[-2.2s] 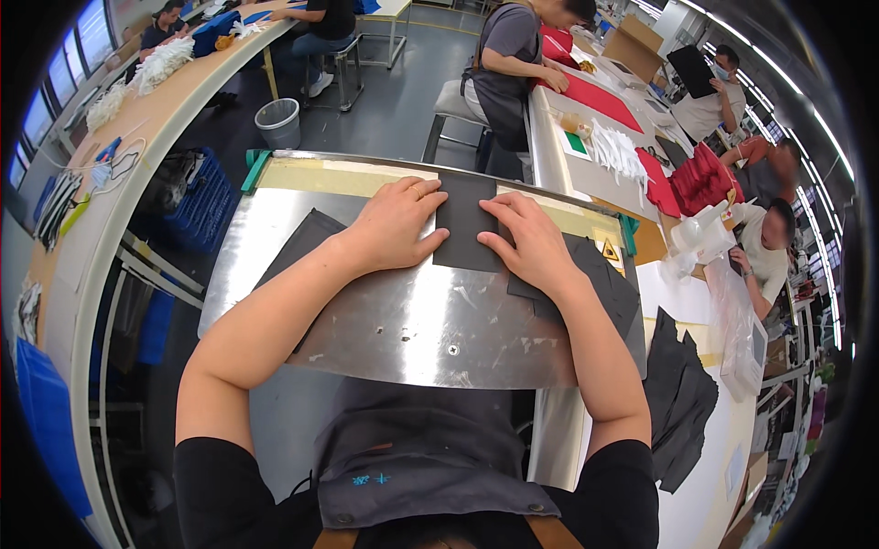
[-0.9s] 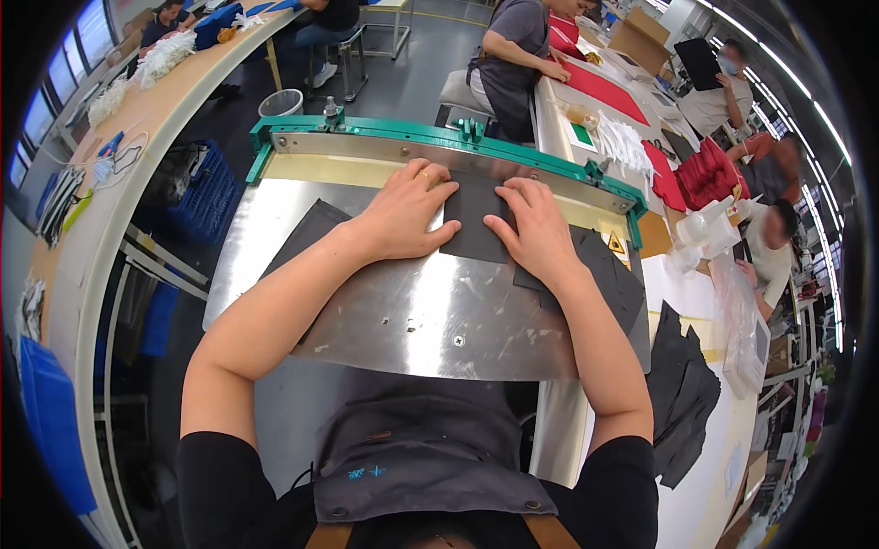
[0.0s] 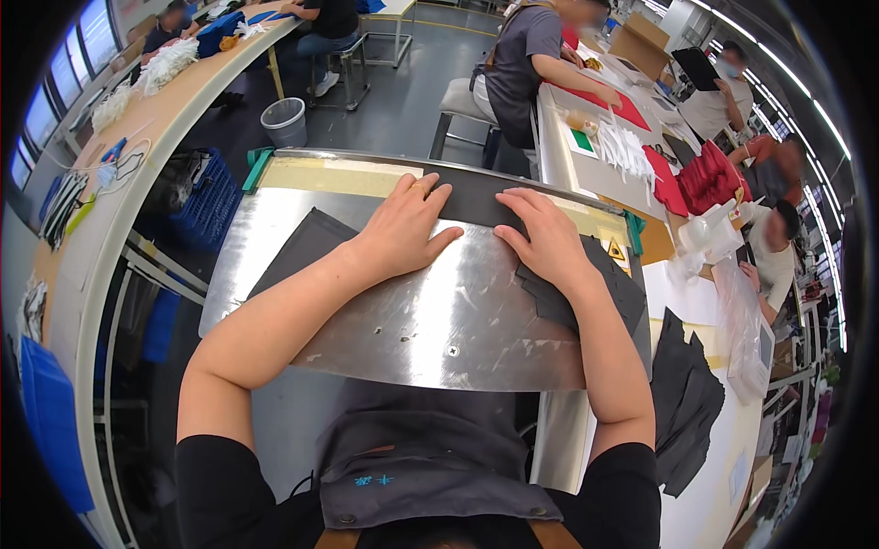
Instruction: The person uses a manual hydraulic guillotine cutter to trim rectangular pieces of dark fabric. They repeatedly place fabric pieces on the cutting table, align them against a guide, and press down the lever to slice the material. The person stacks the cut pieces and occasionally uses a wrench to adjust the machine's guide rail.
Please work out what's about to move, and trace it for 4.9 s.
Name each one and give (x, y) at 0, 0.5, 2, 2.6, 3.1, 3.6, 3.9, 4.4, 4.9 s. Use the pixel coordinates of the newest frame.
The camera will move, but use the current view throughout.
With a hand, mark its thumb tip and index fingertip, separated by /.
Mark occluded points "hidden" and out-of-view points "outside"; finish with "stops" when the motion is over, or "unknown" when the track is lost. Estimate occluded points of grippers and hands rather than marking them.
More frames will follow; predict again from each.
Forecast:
dark rectangular fabric piece: (477, 199) (472, 200) (491, 215) hidden hidden hidden hidden hidden hidden
dark fabric piece with white label: (297, 258) (297, 258) (297, 258) (411, 252) (444, 239) (447, 233) (414, 254) (407, 249) (362, 207)
left hand: (455, 232)/(443, 186) (448, 232)/(437, 186) (343, 231)/(341, 207) (418, 194)/(413, 178) (419, 226)/(425, 196) (421, 226)/(426, 195) (438, 242)/(422, 211) (431, 232)/(415, 223) (361, 167)/(371, 174)
right hand: (502, 228)/(504, 198) (499, 230)/(503, 198) (535, 218)/(542, 218) (452, 255)/(453, 214) (478, 235)/(477, 205) (477, 232)/(485, 197) (445, 222)/(441, 191) (455, 211)/(447, 190) (403, 253)/(407, 202)

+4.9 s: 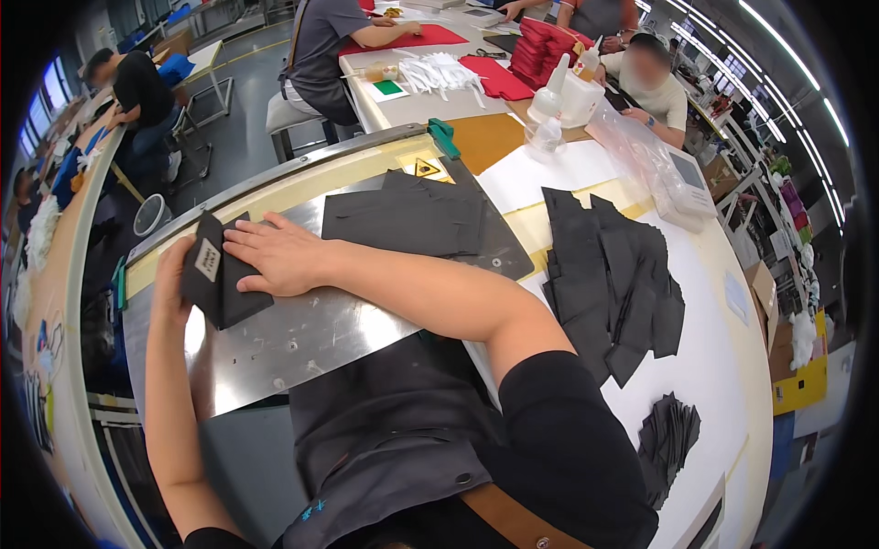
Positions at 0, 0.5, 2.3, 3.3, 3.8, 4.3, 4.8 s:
dark fabric piece with white label: (205, 266) (137, 279) hidden hidden hidden hidden hidden
dark rectangular fabric piece: (244, 281) (241, 270) (278, 231) (287, 269) (275, 271) (274, 274) (285, 243)
left hand: (181, 237)/(193, 237) (133, 290)/(134, 292) (267, 244)/(248, 209) (261, 270)/(284, 265) (262, 261)/(265, 239) (262, 261)/(265, 239) (269, 256)/(268, 239)
right hand: (242, 286)/(228, 242) (250, 281)/(234, 242) (293, 228)/(290, 188) (288, 221)/(273, 208) (287, 227)/(277, 195) (315, 260)/(289, 196) (287, 236)/(273, 212)

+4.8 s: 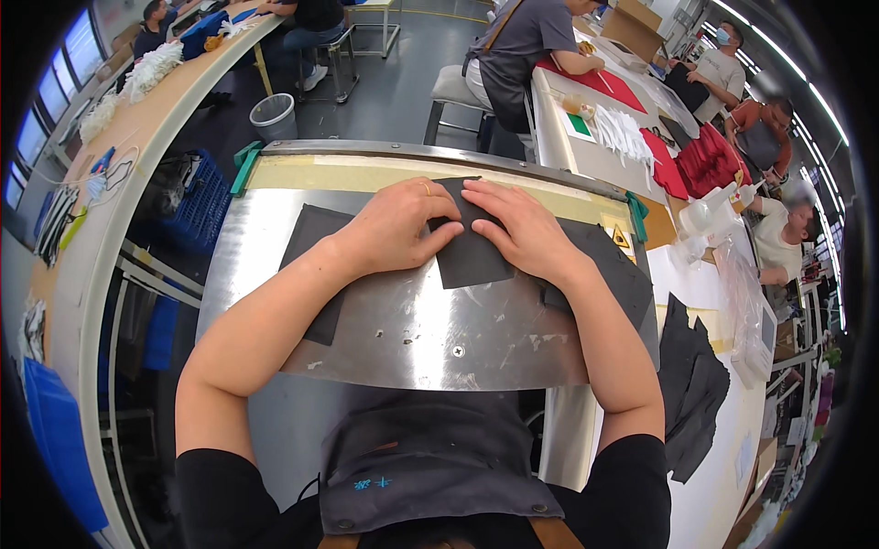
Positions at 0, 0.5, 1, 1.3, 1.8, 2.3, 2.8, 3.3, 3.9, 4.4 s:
dark rectangular fabric piece: (470, 233) (461, 213) (464, 210) (464, 212) (465, 226) (465, 188) (465, 188) (460, 187) (458, 191) (456, 224)
left hand: (451, 238)/(455, 219) (437, 196)/(436, 173) (441, 204)/(436, 172) (443, 207)/(436, 175) (456, 236)/(460, 188) (446, 219)/(421, 188) (449, 217)/(439, 172) (450, 215)/(433, 176) (440, 220)/(425, 184) (442, 249)/(435, 212)
right hand: (474, 227)/(467, 195) (486, 219)/(488, 182) (487, 218)/(487, 182) (484, 221)/(490, 185) (488, 224)/(478, 183) (497, 210)/(499, 172) (486, 226)/(494, 184) (484, 224)/(492, 184) (481, 226)/(490, 187) (463, 251)/(471, 189)

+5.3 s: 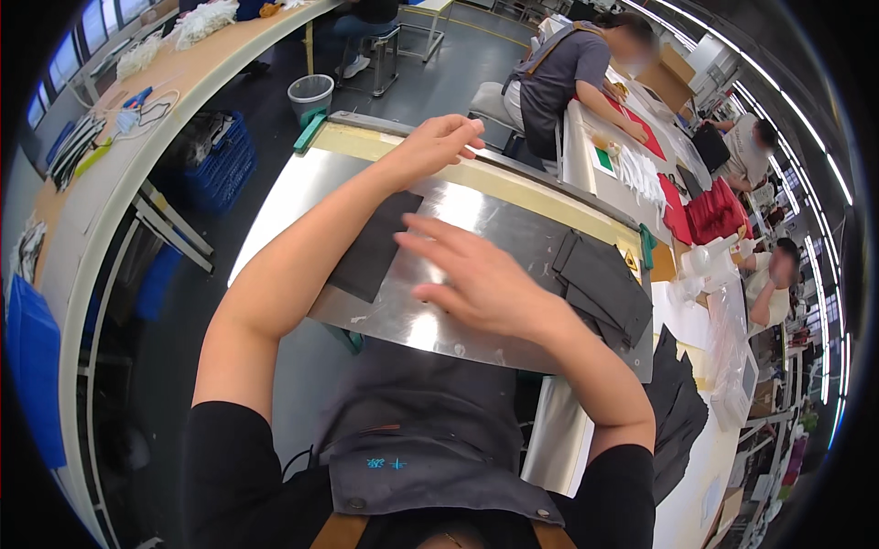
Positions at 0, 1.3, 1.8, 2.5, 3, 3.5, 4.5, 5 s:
dark rectangular fabric piece: (371, 247) (506, 216) (508, 215) (504, 217) (506, 227) (487, 226) (509, 214) (507, 214)
left hand: (480, 123)/(483, 134) (485, 220)/(490, 189) (486, 219)/(488, 185) (490, 221)/(488, 187) (484, 226)/(499, 213) (472, 232)/(496, 246) (488, 213)/(488, 179) (485, 210)/(486, 177)
right hand: (429, 294)/(416, 238) (519, 231)/(531, 194) (515, 228)/(530, 194) (514, 230)/(526, 205) (534, 218)/(522, 198) (542, 210)/(526, 190) (524, 221)/(528, 193) (524, 221)/(527, 193)

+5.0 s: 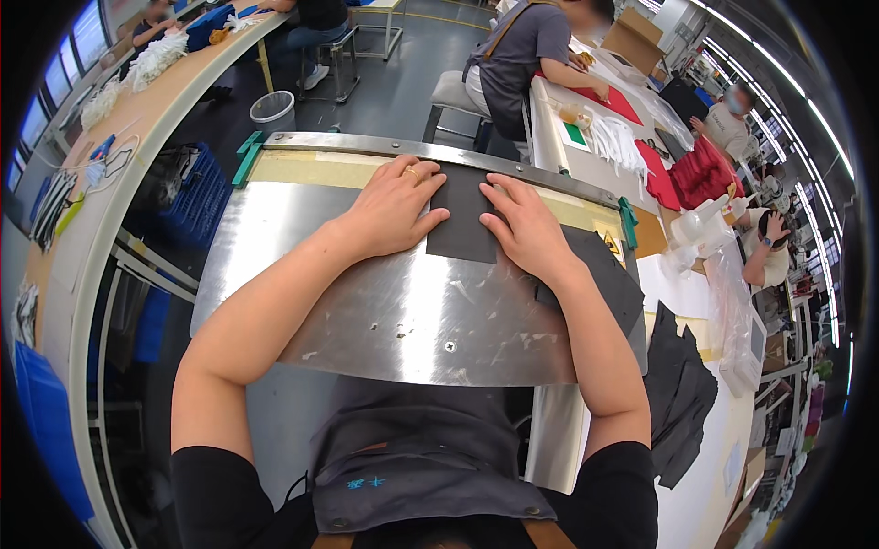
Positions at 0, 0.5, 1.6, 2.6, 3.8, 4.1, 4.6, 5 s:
dark rectangular fabric piece: (463, 214) (466, 233) (462, 190) (473, 195) (460, 304) (464, 313) (465, 323) (456, 325)
stack of dark fabric pieces: (591, 279) (591, 279) (591, 279) (591, 279) (566, 280) (556, 287) (530, 303) (507, 296)
left hand: (441, 212)/(439, 176) (456, 233)/(461, 186) (439, 216)/(427, 175) (447, 231)/(437, 178) (450, 349)/(441, 278) (480, 368)/(481, 296) (471, 378)/(474, 307) (450, 345)/(440, 288)
right hand: (486, 217)/(486, 186) (482, 220)/(474, 190) (491, 222)/(493, 189) (489, 232)/(492, 208) (556, 265)/(587, 232) (544, 270)/(577, 243) (521, 288)/(545, 245) (485, 273)/(518, 215)

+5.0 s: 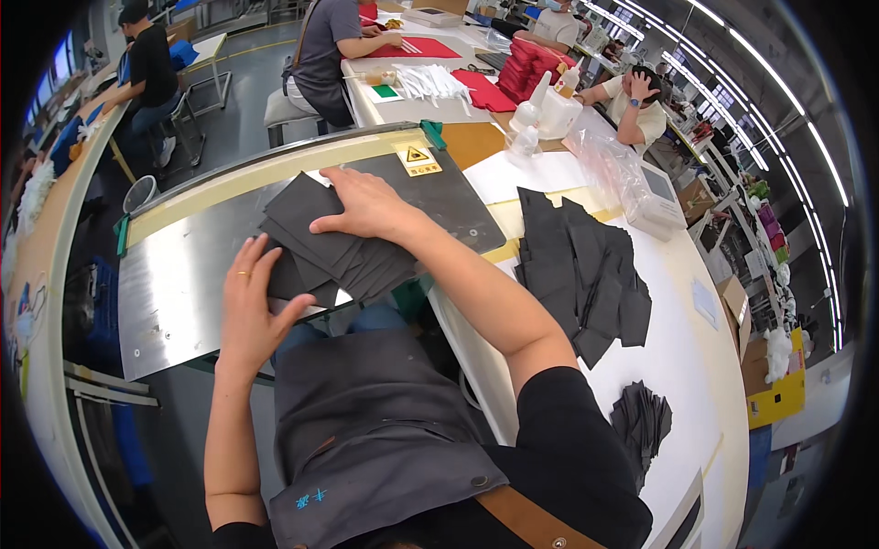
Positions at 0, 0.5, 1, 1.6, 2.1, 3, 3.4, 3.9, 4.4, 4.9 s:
dark rectangular fabric piece: (299, 279) (267, 302) (266, 317) hidden hidden hidden hidden hidden hidden hidden
stack of dark fabric pieces: (336, 239) (319, 263) (299, 268) (276, 298) (268, 308) (275, 243) (353, 374) (380, 410) (392, 353) (414, 366)
left hand: (302, 297)/(272, 254) (251, 315)/(310, 326) (279, 324)/(319, 320) (288, 352)/(301, 324) (255, 298)/(280, 291) (273, 220)/(266, 206) (321, 332)/(364, 330) (378, 397)/(394, 383) (397, 338)/(398, 323) (428, 359)/(425, 344)
right hand: (314, 231)/(326, 174) (297, 254)/(296, 190) (286, 227)/(271, 192) (270, 274)/(247, 223) (266, 287)/(263, 215) (270, 229)/(276, 192) (397, 210)/(312, 225) (426, 328)/(379, 342) (429, 368)/(446, 354) (450, 357)/(457, 350)

